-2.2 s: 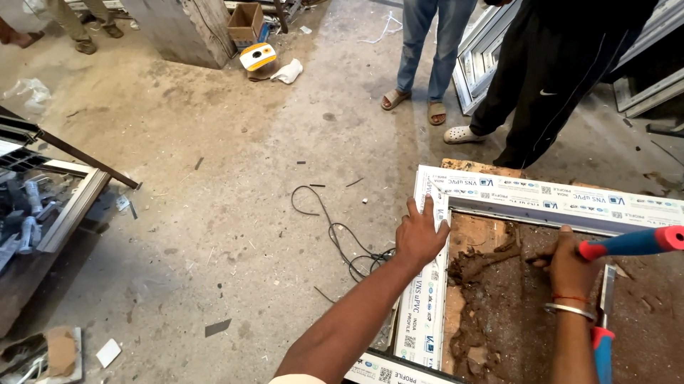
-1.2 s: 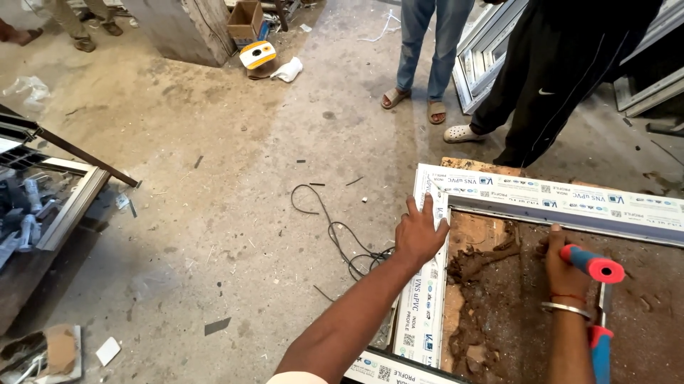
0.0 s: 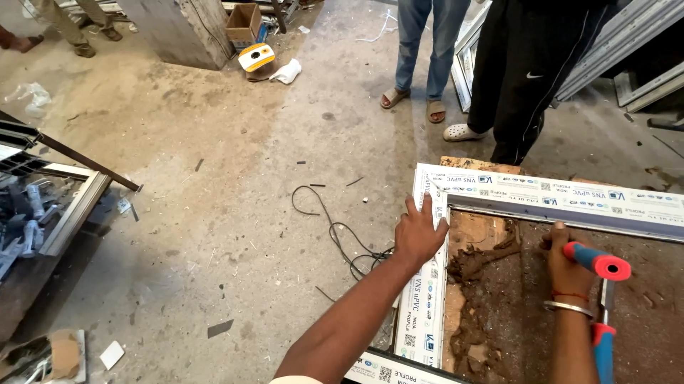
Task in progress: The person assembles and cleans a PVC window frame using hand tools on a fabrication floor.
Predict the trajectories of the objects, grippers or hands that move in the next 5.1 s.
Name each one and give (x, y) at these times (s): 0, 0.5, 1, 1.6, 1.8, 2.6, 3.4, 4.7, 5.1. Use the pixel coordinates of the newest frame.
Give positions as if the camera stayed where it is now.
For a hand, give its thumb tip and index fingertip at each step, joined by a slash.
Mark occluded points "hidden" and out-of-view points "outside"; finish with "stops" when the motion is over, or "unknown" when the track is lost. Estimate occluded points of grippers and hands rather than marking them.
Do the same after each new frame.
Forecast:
chisel with blue and red handle: (577, 253) (589, 257) (568, 256) (583, 274) (571, 271) (550, 265) (512, 265) (492, 277) (482, 290)
right hand: (558, 225)/(547, 240) (556, 226)/(541, 236) (557, 228)/(538, 240) (578, 230)/(544, 241) (571, 231)/(544, 249) (517, 230)/(500, 252) (479, 233)/(465, 255) (460, 239)/(454, 254) (459, 248)/(448, 260)

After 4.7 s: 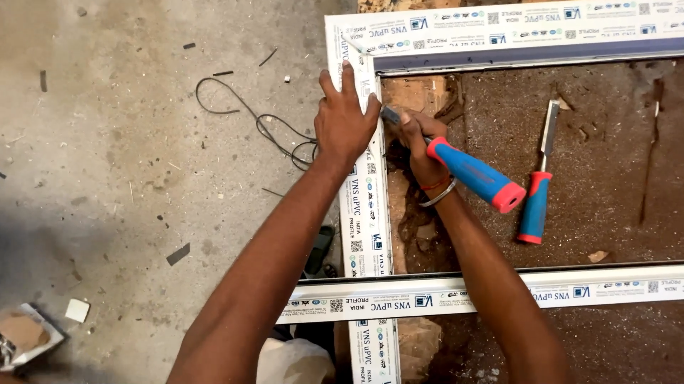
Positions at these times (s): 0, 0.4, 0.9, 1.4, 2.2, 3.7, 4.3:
chisel with blue and red handle: (446, 154) (435, 171) (431, 147) (586, 146) (379, 120) (381, 129) (382, 128)
left hand: (373, 100)/(344, 62) (372, 99)/(340, 62) (369, 100)/(340, 65) (369, 94)/(340, 58) (385, 69)/(358, 31) (381, 79)/(355, 45) (384, 80)/(357, 46)
right hand: (404, 115)/(399, 135) (404, 127)/(393, 143) (404, 105)/(387, 96) (541, 84)/(512, 95) (397, 85)/(393, 76) (398, 95)/(398, 88) (398, 96)/(398, 89)

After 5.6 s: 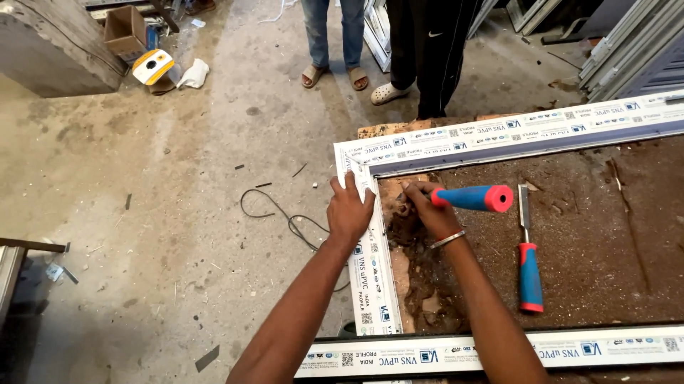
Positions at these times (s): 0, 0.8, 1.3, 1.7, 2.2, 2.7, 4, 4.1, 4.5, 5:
chisel with blue and red handle: (447, 197) (400, 221) (382, 229) (388, 244) (394, 269) (398, 285) (402, 309) (404, 316) (413, 356) (427, 379)
long white PVC profile with black gasket: (550, 349) (550, 349) (550, 349) (550, 349) (550, 349) (550, 349) outside outside outside outside
right hand: (405, 186)/(402, 202) (389, 206)/(390, 196) (391, 208)/(382, 200) (392, 221)/(383, 212) (398, 245)/(388, 237) (402, 263)/(390, 251) (408, 283)/(395, 271) (409, 290)/(396, 278) (413, 331)/(404, 318) (425, 358)/(415, 344)

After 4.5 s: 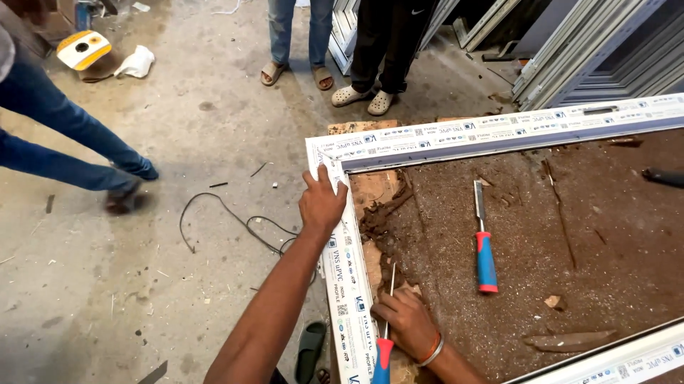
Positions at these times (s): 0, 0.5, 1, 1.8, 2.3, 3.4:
chisel with blue and red handle: (384, 345) (395, 367) (407, 339) (443, 334) (423, 344) (391, 355)
long white PVC profile with black gasket: (620, 365) (665, 365) outside outside stops
right hand: (383, 321)/(375, 309) (392, 347)/(383, 334) (390, 366)/(393, 361) (424, 307)/(433, 303) (402, 325)/(404, 313) (389, 340)/(381, 328)

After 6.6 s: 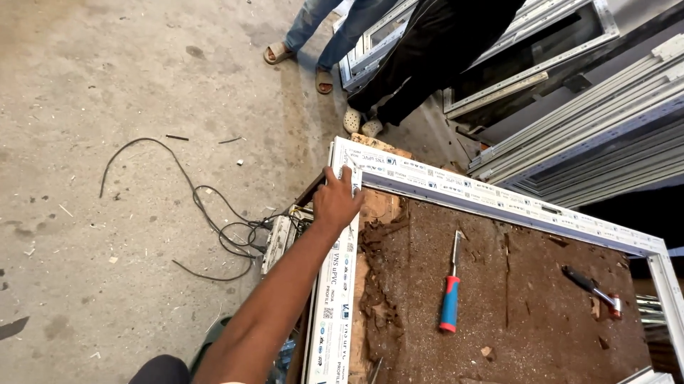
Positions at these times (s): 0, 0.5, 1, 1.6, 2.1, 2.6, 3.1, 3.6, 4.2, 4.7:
chisel with blue and red handle: hidden (339, 352) (342, 341) (342, 309) (345, 282) (347, 251) (352, 229) (352, 221) (353, 226) (347, 257)
left hand: (360, 191)/(342, 167) (360, 190)/(345, 167) (361, 194)/(346, 168) (361, 191)/(348, 167) (361, 191)/(348, 167) (360, 190)/(349, 167) (351, 177)/(348, 165) stops

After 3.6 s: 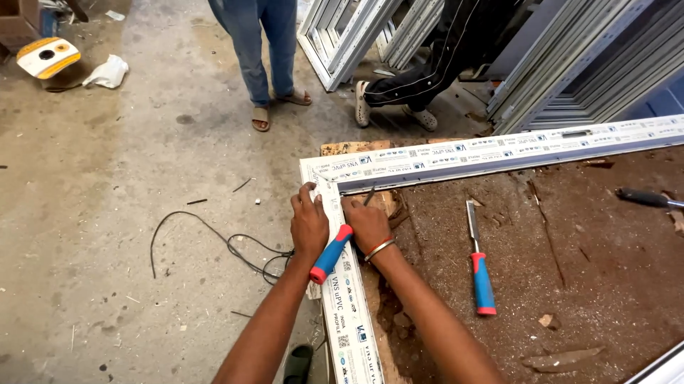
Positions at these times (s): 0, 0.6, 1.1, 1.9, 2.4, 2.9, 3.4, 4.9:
chisel with blue and red handle: (343, 235) (344, 239) (349, 272) (364, 298) (378, 342) outside outside outside
left hand: (320, 197)/(313, 185) (320, 197)/(314, 184) (320, 195)/(312, 181) (323, 193)/(316, 179) (323, 192)/(315, 178) (323, 192)/(316, 177) (335, 186)/(328, 172) (411, 356)/(416, 354)
right hand: (352, 215)/(349, 207) (352, 220)/(350, 216) (357, 250)/(355, 247) (368, 275)/(361, 267) (380, 318)/(372, 306) (399, 378)/(388, 360) outside outside/(423, 377)

